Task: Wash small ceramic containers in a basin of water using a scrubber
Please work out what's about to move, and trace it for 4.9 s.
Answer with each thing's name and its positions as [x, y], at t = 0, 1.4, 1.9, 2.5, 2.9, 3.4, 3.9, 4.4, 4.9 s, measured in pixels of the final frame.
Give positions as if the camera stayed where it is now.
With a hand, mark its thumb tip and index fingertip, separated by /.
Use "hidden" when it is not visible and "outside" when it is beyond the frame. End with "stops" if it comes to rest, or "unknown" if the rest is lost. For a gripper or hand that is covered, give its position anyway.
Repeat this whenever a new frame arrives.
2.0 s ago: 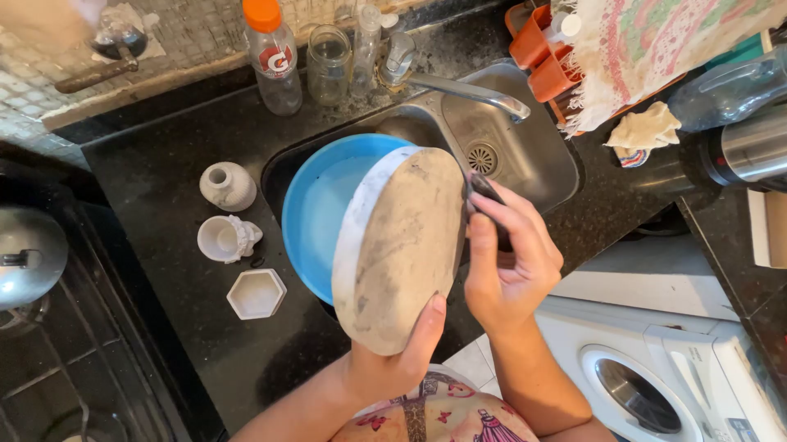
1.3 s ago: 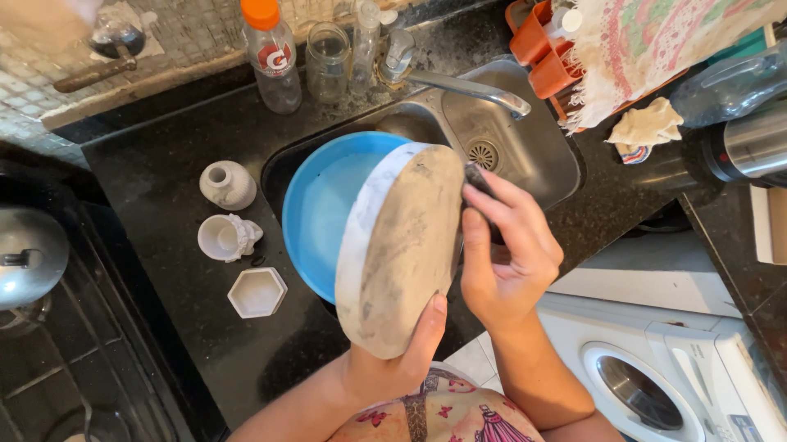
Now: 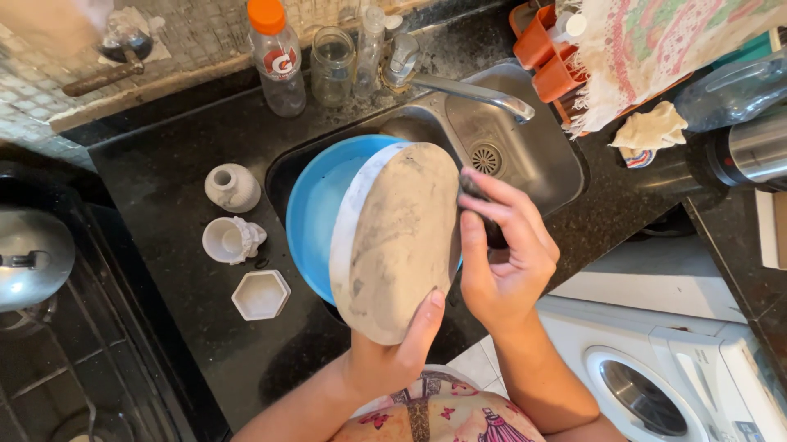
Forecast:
round white marbled ceramic dish: [396, 242] [380, 245] [375, 212] [396, 226] [404, 230] [404, 233] [405, 231] [398, 226] [402, 232]
small dark sandpaper scrubber: [477, 196] [484, 297] [586, 241] [508, 260] [518, 207] [479, 232] [488, 224] [494, 215] [485, 221]
left hand: [433, 298]/[433, 300] [408, 317]/[383, 256] [384, 266]/[356, 191] [396, 245]/[406, 197] [399, 254]/[414, 203] [405, 260]/[417, 217] [407, 269]/[416, 213] [414, 292]/[398, 209] [431, 299]/[415, 240]
right hand: [473, 210]/[460, 202] [513, 324]/[503, 318] [612, 246]/[598, 240] [528, 256]/[522, 263] [514, 224]/[517, 226] [505, 248]/[482, 238] [508, 234]/[487, 230] [499, 229]/[494, 223] [481, 236]/[480, 227]

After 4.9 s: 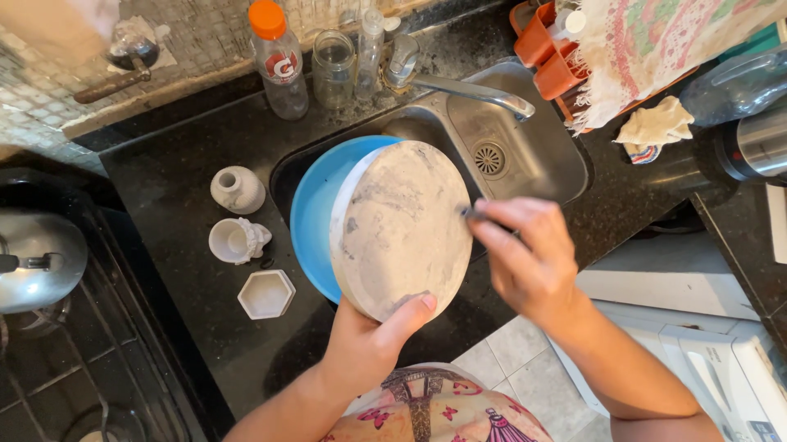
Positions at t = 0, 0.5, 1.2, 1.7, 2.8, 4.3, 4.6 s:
round white marbled ceramic dish: [401, 231] [402, 232] [402, 233] [407, 236] [376, 215] [380, 213] [381, 211]
small dark sandpaper scrubber: [482, 219] [485, 210] [481, 218] [485, 218] [501, 242] [508, 264] [508, 264]
left hand: [430, 297]/[414, 239] [433, 296]/[419, 243] [431, 297]/[413, 241] [437, 298]/[415, 237] [394, 275]/[372, 199] [345, 194]/[374, 194] [322, 196]/[363, 214]
right hand: [478, 234]/[477, 225] [483, 224]/[481, 217] [480, 232]/[475, 221] [484, 231]/[480, 221] [512, 251]/[507, 246] [396, 186]/[397, 177] [396, 223]/[394, 205]

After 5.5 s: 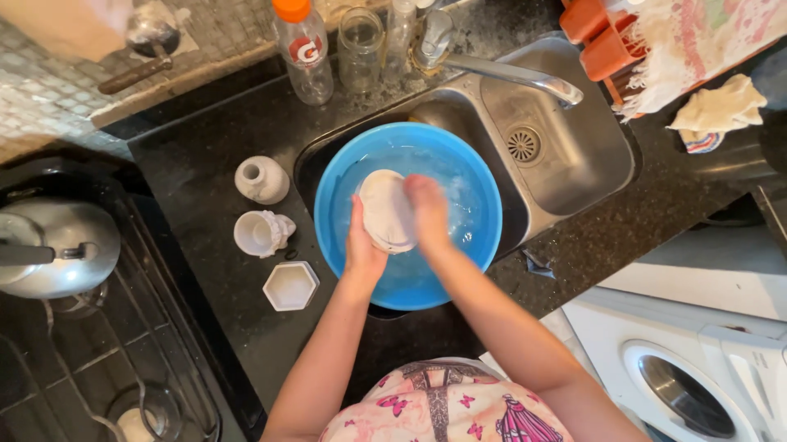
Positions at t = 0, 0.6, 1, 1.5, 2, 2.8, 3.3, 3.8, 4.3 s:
round white marbled ceramic dish: [389, 211] [390, 208] [383, 208] [405, 215] [390, 205] [394, 205] [394, 202] [383, 197] [410, 205]
left hand: [353, 194]/[378, 191] [359, 188]/[372, 181] [357, 186]/[364, 179] [364, 186]/[393, 178] [347, 188]/[369, 176] [352, 183]/[382, 179] [379, 183]/[374, 171] [367, 188]/[357, 164] [359, 189]/[391, 185]
right hand: [416, 181]/[407, 179] [424, 259]/[421, 227] [436, 178]/[423, 180] [369, 204]/[373, 159] [448, 197]/[431, 204] [408, 270]/[397, 238] [395, 250]/[408, 207] [443, 200]/[432, 204] [379, 227]/[376, 200]

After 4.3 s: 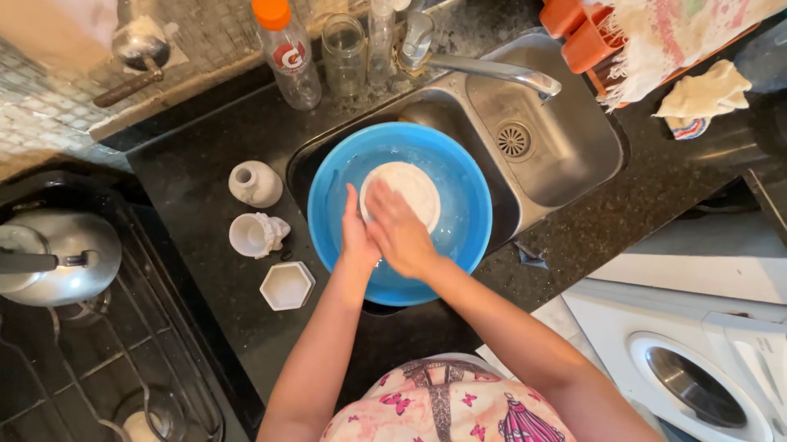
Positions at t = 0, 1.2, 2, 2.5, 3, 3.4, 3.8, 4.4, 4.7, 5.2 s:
round white marbled ceramic dish: [400, 201] [365, 193] [402, 213] [372, 200] [374, 199] [385, 204] [406, 203] [414, 173] [443, 180] [430, 183]
small dark sandpaper scrubber: [531, 257] [531, 257] [531, 257] [531, 257] [531, 257] [531, 257] [533, 256] [534, 254] [540, 230] [527, 187]
left hand: [348, 188]/[380, 182] [368, 223]/[353, 187] [352, 194]/[388, 186] [362, 196]/[359, 185] [369, 186]/[359, 182] [333, 187]/[369, 179] [360, 183]/[390, 186] [413, 190]/[394, 156] [438, 203]/[416, 156] [429, 208]/[406, 156]
right hand: [368, 222]/[364, 197] [422, 201]/[413, 213] [358, 215]/[357, 179] [435, 221]/[433, 214] [397, 183]/[387, 180] [415, 255]/[398, 232] [422, 201]/[425, 195] [527, 261]/[536, 237] [541, 230]/[537, 222] [576, 184]/[522, 183]

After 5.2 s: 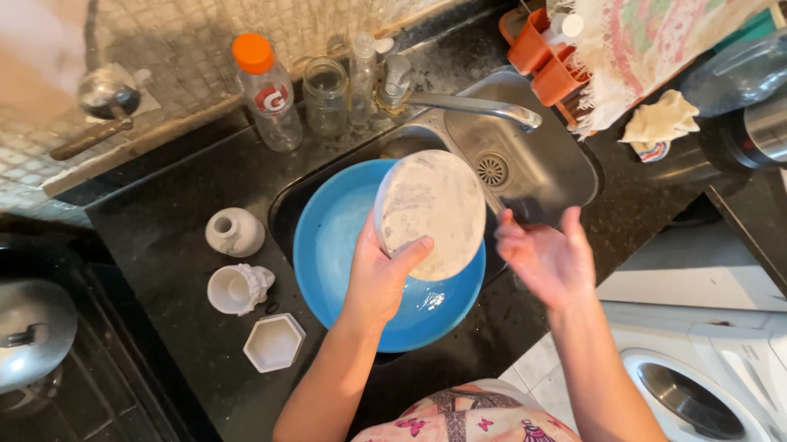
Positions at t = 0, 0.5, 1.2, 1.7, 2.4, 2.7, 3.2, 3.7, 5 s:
round white marbled ceramic dish: [430, 215] [448, 227] [456, 247] [451, 251] [442, 236] [437, 235] [422, 216] [414, 238] [435, 256]
small dark sandpaper scrubber: [526, 212] [509, 179] [499, 196] [492, 204] [509, 198] [489, 211] [432, 172] [415, 172] [444, 215]
left hand: [432, 241]/[403, 189] [442, 246]/[441, 206] [476, 303]/[442, 209] [467, 309]/[437, 213] [458, 292]/[421, 197] [454, 289]/[417, 199] [478, 228]/[406, 173] [431, 251]/[401, 220] [477, 290]/[415, 222]
right hand: [575, 206]/[518, 209] [487, 178]/[490, 178] [489, 206]/[481, 183] [486, 225]/[475, 190] [513, 206]/[501, 172] [495, 230]/[472, 206] [436, 165]/[407, 188] [402, 180]/[395, 179] [444, 232]/[421, 200]

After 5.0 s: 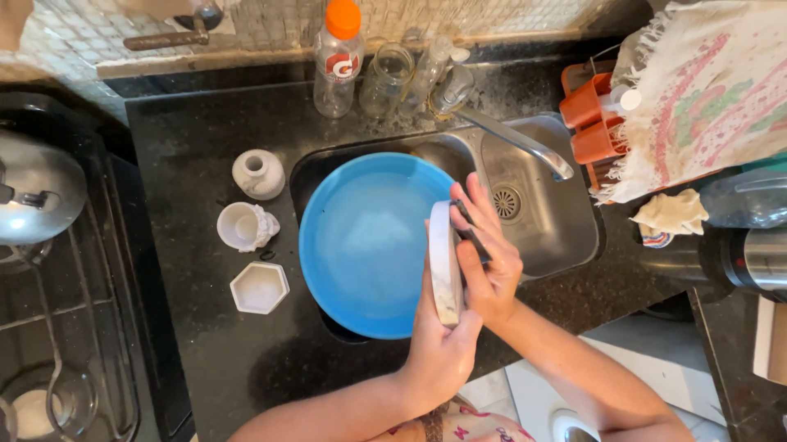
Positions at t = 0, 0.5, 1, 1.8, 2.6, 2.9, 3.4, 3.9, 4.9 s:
round white marbled ceramic dish: [445, 263] [457, 256] [445, 267] [456, 281] [454, 263] [444, 274] [440, 293] [447, 290] [457, 294]
small dark sandpaper scrubber: [470, 230] [488, 190] [474, 240] [482, 251] [497, 200] [493, 238] [459, 281] [475, 260] [476, 267]
left hand: [472, 306]/[439, 226] [501, 307]/[427, 217] [484, 321]/[449, 217] [483, 344]/[464, 233] [471, 278]/[471, 231] [446, 324]/[457, 258] [442, 349]/[457, 277] [444, 343]/[455, 302] [457, 343]/[464, 298]
right hand: [463, 245]/[451, 209] [494, 189]/[465, 175] [473, 259]/[446, 224] [481, 268]/[458, 232] [502, 201]/[472, 190] [496, 238]/[466, 200] [456, 299]/[432, 263] [479, 284]/[449, 246] [487, 286]/[453, 251]

